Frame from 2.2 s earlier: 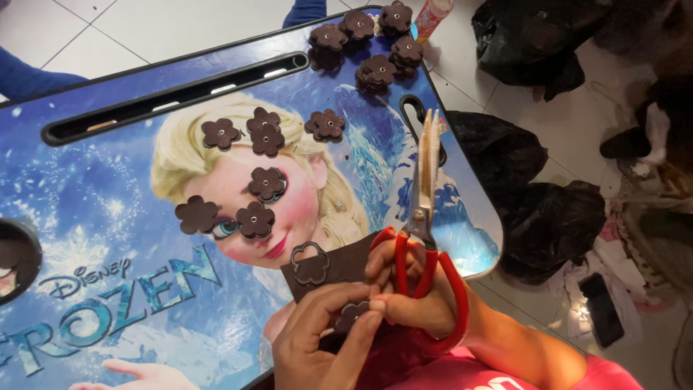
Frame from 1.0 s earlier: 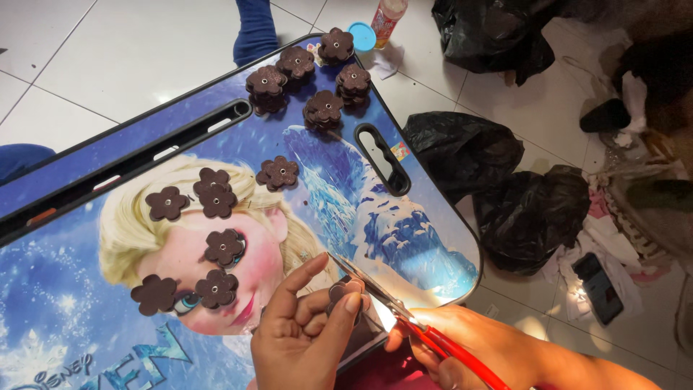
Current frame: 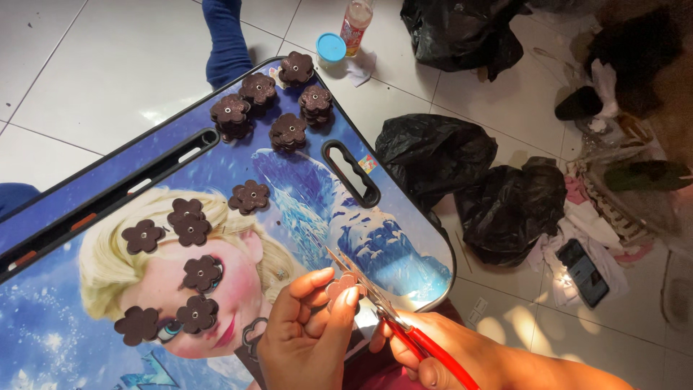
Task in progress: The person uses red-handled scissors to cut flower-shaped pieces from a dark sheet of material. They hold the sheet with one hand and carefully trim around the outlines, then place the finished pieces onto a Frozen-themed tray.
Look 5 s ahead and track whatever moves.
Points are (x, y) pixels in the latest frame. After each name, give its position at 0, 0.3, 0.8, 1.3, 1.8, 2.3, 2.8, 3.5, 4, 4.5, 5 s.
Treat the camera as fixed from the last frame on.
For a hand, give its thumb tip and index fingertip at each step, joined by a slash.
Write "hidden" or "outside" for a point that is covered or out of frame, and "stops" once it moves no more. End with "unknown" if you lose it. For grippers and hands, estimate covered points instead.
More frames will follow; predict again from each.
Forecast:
red-handled scissors: (392, 319) (395, 319) (397, 315) (394, 312) (396, 310) (396, 308) (396, 306) (395, 311) (397, 306) (396, 303) (396, 299)
dark brown flower cutout: (344, 289) (348, 290) (347, 287) (347, 285) (349, 285) (345, 285) (338, 286) (328, 287) (324, 286) (319, 282) (318, 277)
left hand: (346, 299)/(328, 275) (350, 301)/(331, 276) (351, 299)/(330, 274) (350, 296)/(329, 272) (352, 296)/(330, 272) (347, 293)/(326, 270) (340, 293)/(319, 267) (332, 293)/(310, 267) (328, 292)/(305, 266) (320, 293)/(299, 266) (317, 286)/(297, 261)
right hand: (430, 366)/(382, 353) (433, 367)/(402, 357) (442, 367)/(405, 355) (415, 365)/(400, 352) (406, 359)/(405, 351) (412, 357)/(408, 348) (426, 357)/(414, 346) (407, 358)/(423, 345) (432, 344)/(431, 342) (434, 344)/(435, 340) (434, 336)/(436, 337)

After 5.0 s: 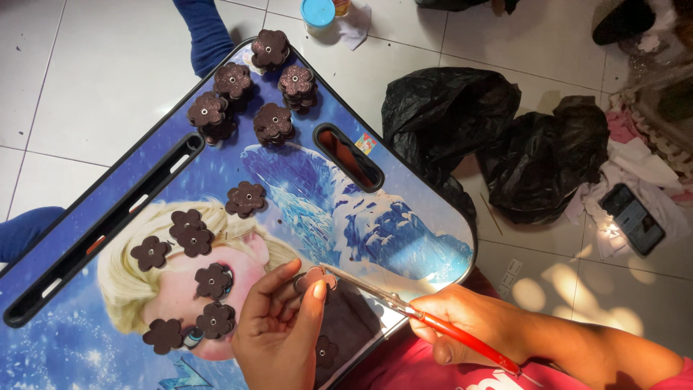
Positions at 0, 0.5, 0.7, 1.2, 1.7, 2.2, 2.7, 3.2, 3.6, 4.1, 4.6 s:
red-handled scissors: (400, 304) (414, 256) (413, 253) (412, 261) (408, 285) (401, 313) (417, 323) (420, 326) (418, 325) (419, 323) (420, 318)
dark brown flower cutout: (318, 282) (323, 257) (333, 251) (335, 265) (338, 279) (347, 294) (357, 305) (364, 304) stops
left hand: (318, 291)/(296, 266) (276, 269)/(299, 238) (280, 262)/(306, 231) (335, 272)/(310, 242) (335, 286)/(318, 250) (340, 295)/(315, 260) (353, 311)/(325, 272) (361, 311)/(332, 272) (361, 309)/(334, 273) stops
right hand: (438, 353)/(447, 338) (469, 258)/(403, 316) (466, 253)/(403, 313) (458, 264)/(407, 321) (455, 304)/(411, 341) (449, 365)/(403, 350) (421, 352)/(406, 346) outside/(423, 350) outside/(422, 352) (446, 388)/(424, 354) (434, 372)/(430, 355)

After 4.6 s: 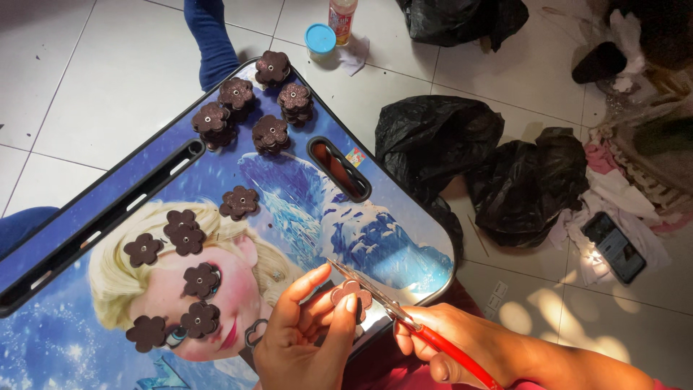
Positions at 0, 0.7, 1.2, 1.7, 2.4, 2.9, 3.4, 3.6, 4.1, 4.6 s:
red-handled scissors: (402, 316) (405, 312) (413, 310) (415, 311) (416, 310) (419, 307) (421, 307) (425, 306) (434, 304) (439, 302)
dark brown flower cutout: (351, 298) (351, 297) (355, 298) (357, 299) (356, 299) (355, 301) (353, 302) (360, 304) (372, 303) (377, 304)
left hand: (348, 303)/(323, 271) (348, 302)/(325, 271) (348, 307)/(329, 291) (351, 306)/(331, 293) (350, 308)/(330, 295) (347, 310)/(329, 301) (348, 312)/(330, 301) (355, 312)/(338, 302) (366, 308)/(350, 299) (372, 309)/(356, 303)
right hand: (413, 366)/(411, 353) (447, 362)/(426, 348) (460, 362)/(428, 348) (451, 365)/(435, 347) (442, 349)/(439, 342) (467, 350)/(449, 339) (460, 346)/(447, 340) (470, 344)/(437, 342) (487, 341)/(445, 340) (489, 337)/(453, 340)

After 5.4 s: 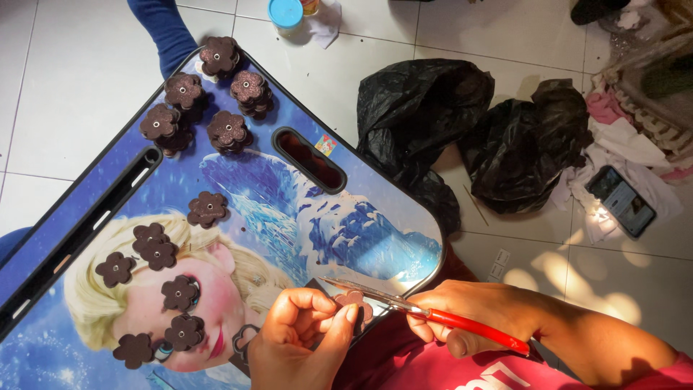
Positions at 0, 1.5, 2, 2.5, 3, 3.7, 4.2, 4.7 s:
red-handled scissors: (410, 308) (405, 307) (382, 324) (390, 332) (402, 320) (408, 340) (401, 353) (397, 350)
dark brown flower cutout: (353, 307) (329, 305) (316, 304) (327, 313) (338, 308) (343, 324) (343, 334) (337, 334)
left hand: (346, 312)/(332, 308) (323, 300)/(312, 290) (313, 308)/(285, 276) (327, 318)/(294, 276) (339, 309)/(309, 272) (346, 326)/(315, 290) (346, 338)/(313, 297) (338, 335)/(308, 297)
right hand: (458, 356)/(436, 336) (424, 353)/(436, 333) (416, 376)/(405, 359) outside/(418, 358) (417, 378)/(428, 353) outside/(431, 372) outside/(419, 383) outside/(421, 379)

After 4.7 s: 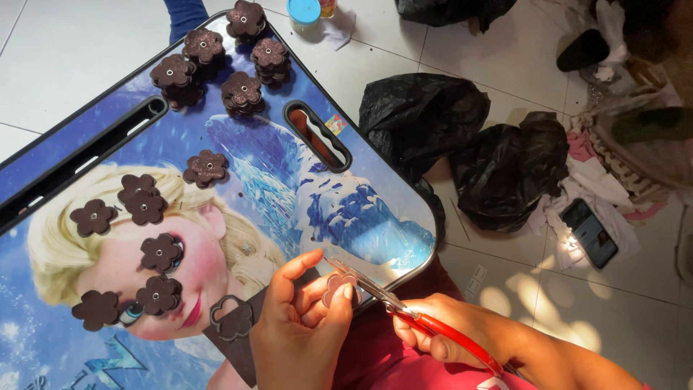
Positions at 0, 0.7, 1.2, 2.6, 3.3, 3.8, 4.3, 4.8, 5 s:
red-handled scissors: (400, 307) (399, 305) (399, 302) (407, 306) (400, 291) (397, 285) (394, 276) stops
dark brown flower cutout: (339, 289) (338, 292) (337, 292) (332, 300) (318, 278) (314, 273) (314, 272) (319, 272) (321, 268)
left hand: (342, 289)/(314, 252) (343, 292)/(315, 254) (342, 290)/(316, 256) (340, 297)/(315, 259) (322, 280)/(290, 243) (291, 279)/(277, 239) (275, 272)/(273, 237) (287, 271)/(279, 239) (317, 271)/(279, 232)
right hand: (426, 354)/(416, 343) (432, 350)/(424, 340) (437, 344)/(426, 337) (446, 340)/(438, 330) (434, 319)/(422, 328) (435, 312)/(418, 328) (436, 272)/(412, 326) (435, 266)/(406, 326) (433, 268)/(410, 322)

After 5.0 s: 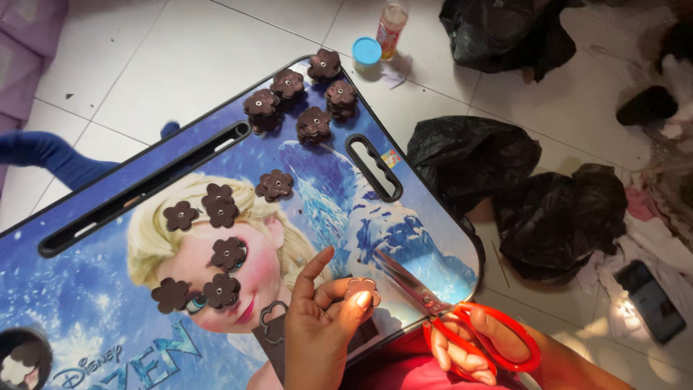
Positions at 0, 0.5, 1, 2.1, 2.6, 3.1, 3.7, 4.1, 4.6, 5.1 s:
red-handled scissors: (436, 309) (441, 300) (438, 303) (403, 262) (406, 263) (400, 286) (419, 328) (411, 341) (415, 348) (411, 348)
dark brown flower cutout: (362, 292) (348, 294) (265, 254) (254, 191) stops
dark brown flower cutout: (227, 255) (227, 255) (227, 255) (227, 255) (223, 250) (353, 289) (374, 310) (364, 316) (357, 325) (360, 322)
left hand: (362, 294)/(329, 252) (346, 295)/(317, 253) (260, 254)/(231, 224) (181, 267)/(177, 258) (204, 249)/(193, 243) (339, 287)/(331, 263) (368, 311)/(350, 298) (362, 322)/(341, 300) (358, 327)/(340, 310) (358, 329)/(338, 299)
right hand: (478, 309)/(448, 360) (501, 283)/(456, 342) (484, 273)/(436, 331) (447, 254)/(398, 317) (440, 260)/(402, 320) (430, 306)/(393, 327) (450, 374)/(414, 370) outside/(406, 373) outside/(430, 367) outside/(407, 375)

